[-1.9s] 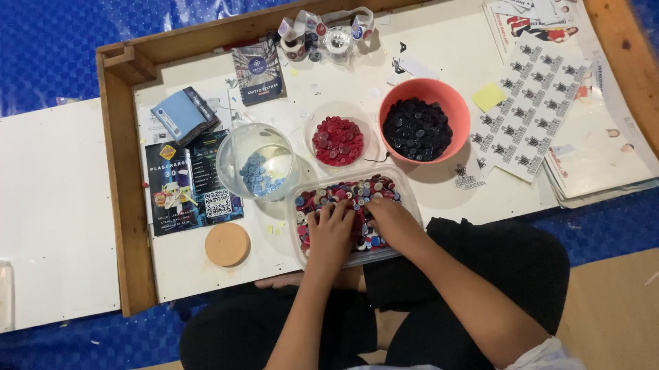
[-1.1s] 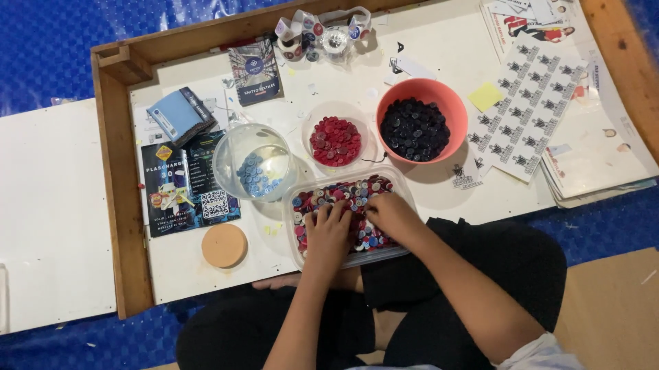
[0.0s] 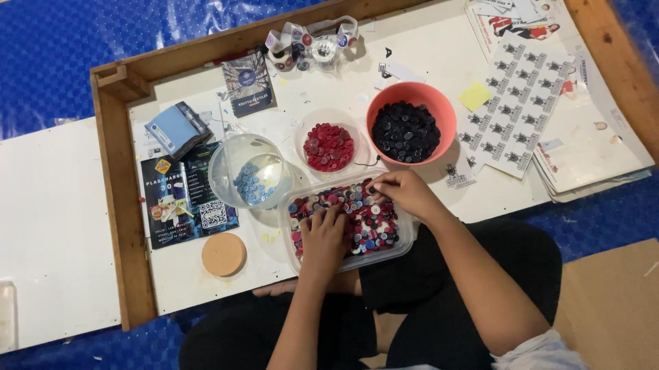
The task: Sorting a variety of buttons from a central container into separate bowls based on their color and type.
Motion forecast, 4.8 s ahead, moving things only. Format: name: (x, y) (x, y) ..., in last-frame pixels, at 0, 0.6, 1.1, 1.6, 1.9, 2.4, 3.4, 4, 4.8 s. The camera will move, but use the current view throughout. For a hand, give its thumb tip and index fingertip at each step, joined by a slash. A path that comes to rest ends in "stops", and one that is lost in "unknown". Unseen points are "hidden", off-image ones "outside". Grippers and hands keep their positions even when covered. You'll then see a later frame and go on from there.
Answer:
black button: hidden hidden hidden hidden (359, 214) (404, 153) hidden hidden hidden
left hand: (339, 239)/(343, 222) (340, 233)/(347, 222) (332, 239)/(338, 222) (332, 238)/(338, 222) (331, 238)/(337, 222) (338, 235)/(340, 223) (336, 238)/(334, 225) (353, 221)/(354, 221) (381, 171)/(374, 171)
right hand: (376, 187)/(370, 185) (410, 147)/(406, 138) (355, 223)/(355, 218) (357, 226)/(354, 216) (356, 225)/(358, 220) (405, 160)/(406, 147) (357, 225)/(354, 212) (396, 220)/(389, 208) (359, 224)/(361, 223)

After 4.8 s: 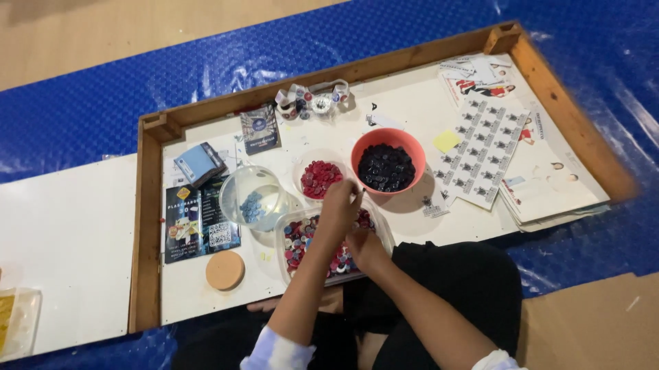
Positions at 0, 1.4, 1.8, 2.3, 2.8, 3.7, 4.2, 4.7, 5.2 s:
left hand: (363, 195)/(357, 195) (338, 266)/(341, 253) (335, 261)/(335, 249) (333, 249)/(333, 239) (334, 259)/(339, 251) (336, 246)/(332, 247) (336, 243)/(329, 244) (335, 247)/(335, 249) (339, 248)/(333, 247)
right hand: (346, 243)/(348, 243) (362, 248)/(360, 249) (355, 222)/(356, 217) (355, 236)/(352, 231) (359, 239)/(355, 232) (344, 245)/(343, 239) (344, 241)/(341, 237) (348, 229)/(347, 223) (337, 236)/(336, 233)

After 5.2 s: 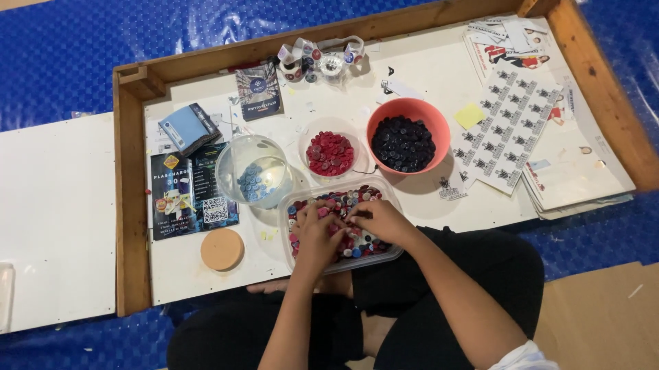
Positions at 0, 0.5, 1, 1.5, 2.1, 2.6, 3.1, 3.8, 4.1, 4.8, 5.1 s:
black button: hidden hidden hidden hidden hidden hidden (349, 213) (403, 145) hidden hidden hidden
left hand: (348, 231)/(342, 230) (351, 232)/(342, 224) (363, 236)/(366, 234) (355, 219)/(354, 212) (360, 249)/(359, 243) (342, 231)/(343, 214) (352, 227)/(347, 202) (352, 239)/(354, 226) (345, 241)/(346, 229) (344, 248)/(350, 245) (344, 244)/(347, 237)
right hand: (350, 221)/(347, 217) (355, 216)/(355, 211) (430, 147)/(423, 135) (354, 213)/(352, 206) (376, 203)/(371, 199) (360, 249)/(364, 244) (354, 217)/(353, 215) (403, 155)/(400, 145) (369, 219)/(365, 213) (368, 240)/(364, 235) (366, 237)/(364, 236)

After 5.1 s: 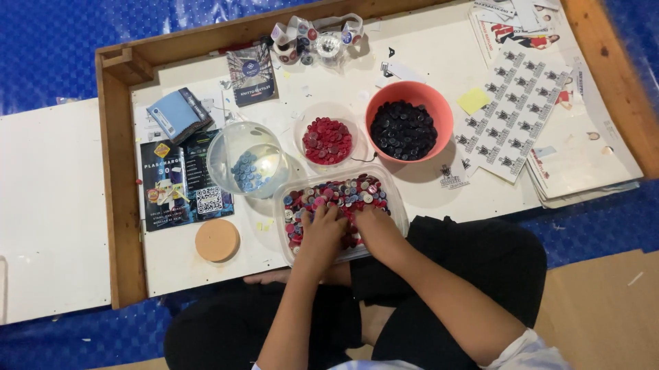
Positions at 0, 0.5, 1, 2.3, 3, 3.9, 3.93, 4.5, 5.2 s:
black button: hidden hidden hidden hidden (339, 206) (402, 146) (402, 145) hidden hidden
black button: hidden hidden hidden hidden hidden hidden hidden (342, 200) (410, 134)
left hand: (342, 235)/(345, 228) (345, 214)/(344, 207) (341, 212)/(336, 189) (329, 230)/(330, 220) (338, 212)/(335, 199) (335, 212)/(337, 211) (335, 211)/(337, 210) (340, 207)/(332, 188) (334, 214)/(338, 212)
right hand: (365, 227)/(362, 225) (351, 213)/(348, 207) (349, 200)/(347, 195) (352, 232)/(353, 229) (345, 212)/(342, 205) (402, 149)/(402, 143) (401, 150)/(401, 144) (347, 202)/(344, 196) (412, 138)/(408, 131)

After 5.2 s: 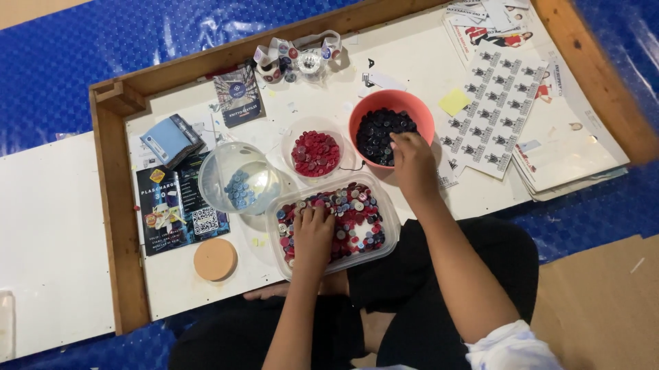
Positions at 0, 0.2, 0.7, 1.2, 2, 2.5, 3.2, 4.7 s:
black button: hidden hidden hidden hidden (327, 209) (389, 147) hidden hidden
left hand: (327, 224)/(330, 221) (325, 226)/(328, 224) (333, 218)/(330, 215) (322, 224)/(323, 219) (328, 215)/(325, 215) (321, 225)/(315, 223) (342, 235)/(344, 227) (337, 229)/(333, 222)
right hand: (394, 144)/(390, 137) (371, 168)/(364, 154) (331, 216)/(330, 208) (343, 198)/(340, 196) (333, 212)/(331, 200) (389, 149)/(389, 145) (365, 214)/(363, 222) (361, 228)/(363, 222)

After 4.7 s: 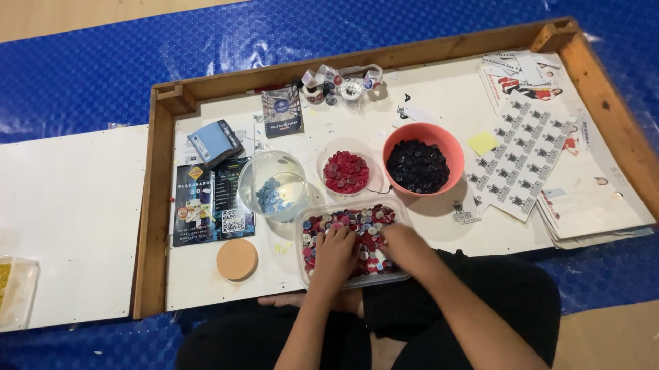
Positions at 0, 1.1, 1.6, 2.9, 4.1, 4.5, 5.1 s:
left hand: (359, 247)/(355, 240) (361, 246)/(355, 240) (360, 248)/(354, 240) (309, 238)/(310, 240) (363, 256)/(362, 229) (357, 250)/(356, 242) (361, 256)/(363, 245)
right hand: (382, 250)/(384, 244) (391, 226)/(390, 222) (393, 237)/(389, 246) (364, 231)/(363, 235) (415, 178)/(417, 165) (377, 236)/(376, 234) (378, 249)/(378, 246)

